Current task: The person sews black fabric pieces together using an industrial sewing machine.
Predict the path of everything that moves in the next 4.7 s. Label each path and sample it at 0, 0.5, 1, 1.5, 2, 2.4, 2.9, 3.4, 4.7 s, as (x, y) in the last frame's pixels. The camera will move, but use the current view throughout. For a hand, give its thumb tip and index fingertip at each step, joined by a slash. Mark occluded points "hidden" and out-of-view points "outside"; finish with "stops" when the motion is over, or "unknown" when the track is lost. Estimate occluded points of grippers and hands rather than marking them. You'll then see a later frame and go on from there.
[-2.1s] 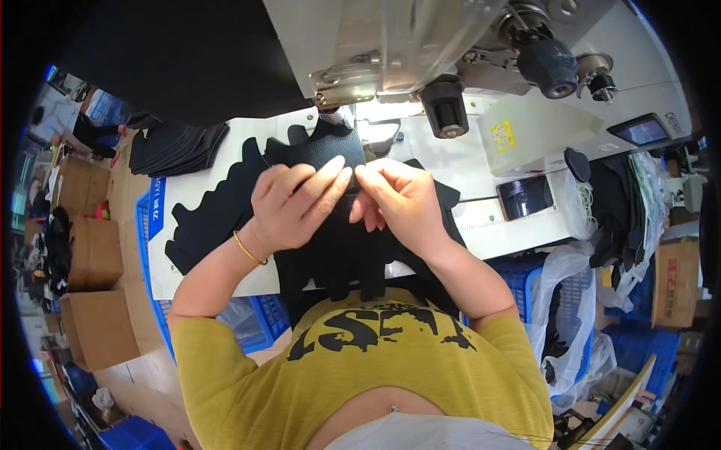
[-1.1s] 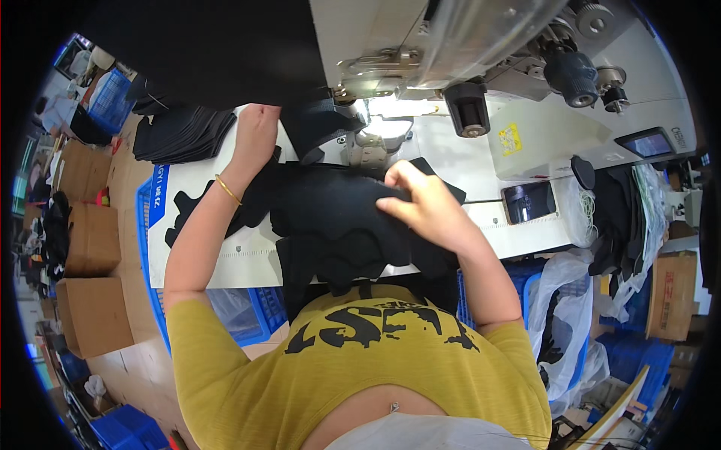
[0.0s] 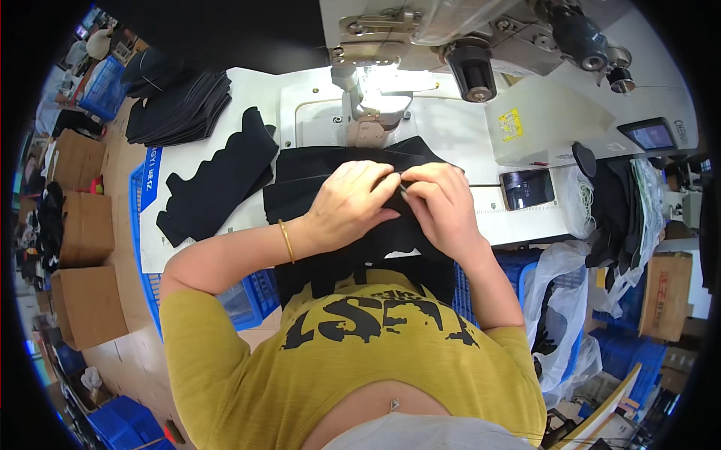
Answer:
black fabric piece: (310, 200) (277, 155) (273, 158) (321, 190) (328, 132) (328, 129) (329, 113) (297, 86) (246, 180)
black fabric piece: hidden hidden hidden hidden hidden hidden hidden (327, 195) (336, 154)
left hand: (387, 218)/(392, 176) (291, 132)/(305, 120) (287, 140)/(289, 122) (325, 170)/(330, 155) (348, 93)/(350, 86) (346, 98)/(347, 88) (338, 171)/(355, 152) (330, 106)/(348, 94) (349, 95)/(348, 92)
right hand: (409, 197)/(413, 188) (378, 254)/(349, 234) (381, 214)/(376, 175) (378, 195)/(371, 188) (367, 137)/(351, 147) (370, 138)/(351, 146) (372, 141)/(358, 166) (361, 143)/(346, 161) (358, 148)/(358, 155)

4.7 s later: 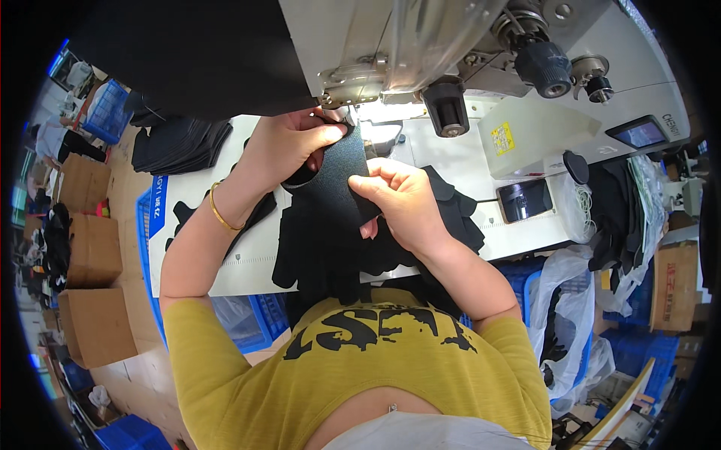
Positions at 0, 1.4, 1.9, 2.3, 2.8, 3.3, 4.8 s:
black fabric piece: (332, 186) (303, 121) (287, 149) (245, 197) (225, 246) stops
black fabric piece: hidden (330, 222) (349, 216) (353, 214) (324, 198) (324, 167) (275, 128)
left hand: (341, 129)/(341, 124) (313, 140)/(337, 125) (279, 106)/(282, 112) (231, 136)/(223, 121) (341, 151)/(342, 148) (339, 127)/(344, 120) (328, 138)/(342, 127)
right hand: (353, 178)/(353, 186) (367, 174)/(357, 182) (415, 168)/(438, 175) (417, 173)/(424, 161) (372, 185)/(364, 183) (360, 164)/(355, 166) (351, 228)/(350, 207)

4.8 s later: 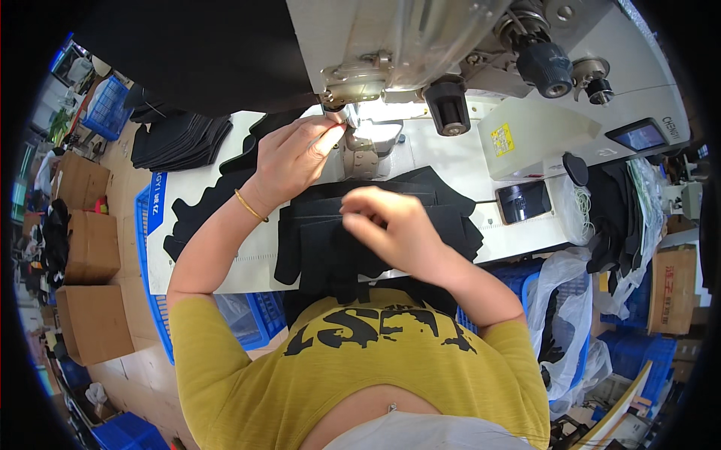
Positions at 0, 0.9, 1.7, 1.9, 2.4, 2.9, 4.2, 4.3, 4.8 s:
black fabric piece: (276, 126) (252, 173) (246, 219) (246, 219) (246, 219) (246, 219) hidden hidden hidden
black fabric piece: hidden (352, 199) (327, 194) (327, 195) (326, 153) (303, 118) (207, 206) stops
black fabric piece: hidden hidden hidden hidden hidden (321, 210) (325, 206) (319, 194) (317, 171)
left hand: (328, 137)/(343, 126) (236, 146)/(236, 113) (349, 135)/(349, 133) (348, 133)/(347, 138) (319, 192)/(342, 178) (311, 148)/(339, 129) (346, 169)/(343, 162) (342, 144)/(336, 151) (336, 119)/(333, 108)
right hand: (351, 227)/(350, 207) (305, 271)/(289, 256) (365, 181)/(352, 176) (361, 179)/(346, 174) (360, 177)/(353, 202) (355, 162)/(344, 178) (375, 180)/(368, 179) (369, 181)/(361, 196) (361, 160)/(352, 182)

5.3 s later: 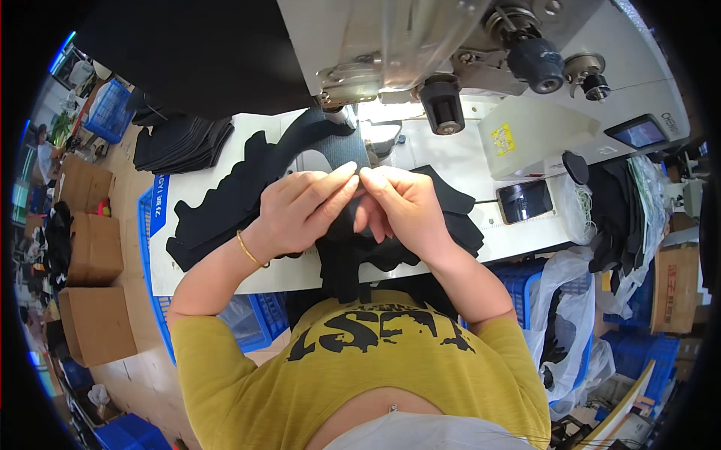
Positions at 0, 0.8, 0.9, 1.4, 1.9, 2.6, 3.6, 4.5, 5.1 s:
black fabric piece: (324, 144) (271, 112) (246, 198) (211, 199) (211, 199) (211, 199) hidden hidden hidden
black fabric piece: hidden (315, 212) (315, 212) (334, 205) (328, 197) (324, 150) (278, 159) (218, 199) (218, 199)
black fabric piece: hidden hidden hidden hidden hidden hidden (348, 207) (388, 229) (241, 204)
left hand: (336, 195)/(350, 177) (299, 116)/(289, 107) (270, 125)/(260, 116) (329, 175)/(332, 172) (343, 130)/(340, 139) (325, 192)/(344, 170) (274, 117)/(283, 124) (372, 198)/(386, 188) (216, 161)/(216, 149)
right hand: (364, 173)/(356, 200) (357, 176)/(347, 182) (339, 208)/(335, 199) (349, 204)/(345, 199) (348, 187)/(337, 172) (364, 172)/(357, 196) (399, 212)/(416, 185) (401, 200)/(394, 198) (386, 201)/(383, 187)

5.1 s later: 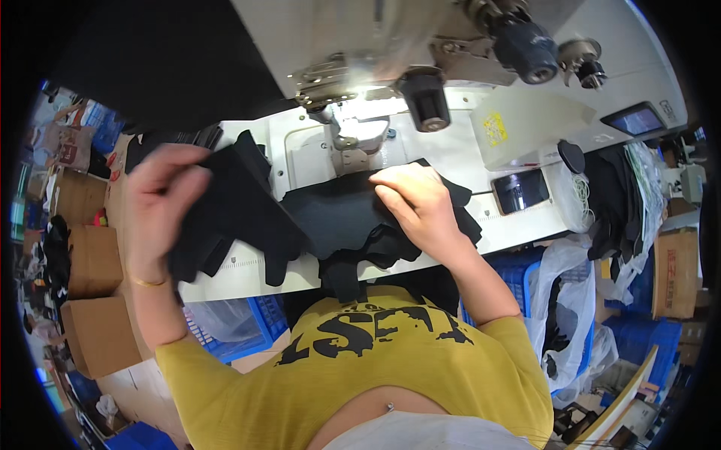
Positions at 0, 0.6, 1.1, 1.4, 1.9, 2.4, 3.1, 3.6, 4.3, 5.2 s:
black fabric piece: (231, 208) (312, 163) (316, 151) (312, 136) (285, 113) (271, 170) (200, 212) (200, 212) (200, 212) hidden
black fabric piece: hidden hidden hidden hidden (319, 220) (319, 220) (322, 196) (335, 176) (295, 122) (265, 165)
left hand: (202, 166)/(203, 154) (325, 124)/(324, 114) (331, 199)/(341, 188) (322, 183)/(338, 164) (317, 130)/(326, 121) (264, 144)/(257, 109) (334, 126)/(335, 130) (311, 213)/(319, 195) (301, 148)/(329, 127) (260, 121)/(257, 123)
right hand: (379, 197)/(375, 183) (352, 162)/(351, 167) (365, 191)/(359, 209) (354, 164)/(348, 182) (347, 163)/(337, 176) (291, 267)/(279, 253) (341, 162)/(338, 173) (364, 190)/(353, 205) (350, 155)/(339, 171) (389, 214)/(415, 181)

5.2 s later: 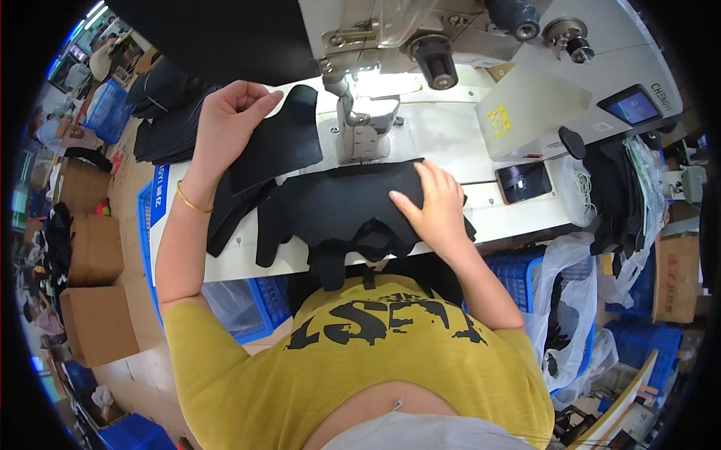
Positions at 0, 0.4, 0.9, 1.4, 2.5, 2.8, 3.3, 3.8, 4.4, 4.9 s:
black fabric piece: (276, 146) (223, 192) stops
black fabric piece: (344, 202) (328, 202) (383, 204) (356, 195) stops
grey thread snips: hidden hidden hidden hidden (437, 205) (425, 148) (407, 138) (406, 118) (396, 121) (404, 233)
small metal bobbin: hidden hidden hidden hidden (367, 98) (367, 98) (367, 98) (368, 99) (298, 133) (378, 211)
metal bobbin cover: (383, 110) (383, 110) (364, 116) (420, 114) (410, 108) stops
left hand: (276, 101)/(272, 104) (323, 157)/(310, 163) (375, 181)/(373, 160) outside (396, 212)/(394, 203) (374, 138)/(342, 104) (380, 136)/(370, 103) (337, 113)/(318, 82) (311, 130)/(310, 115) (376, 217)/(385, 208)
right hand: (395, 197)/(421, 166) (365, 173)/(361, 175) (380, 125)/(378, 123) (425, 93)/(427, 101) (435, 223)/(421, 192) (414, 133)/(406, 109) (407, 147)/(393, 126) (421, 113)/(393, 98) (410, 110)/(404, 101) (394, 228)/(376, 196)

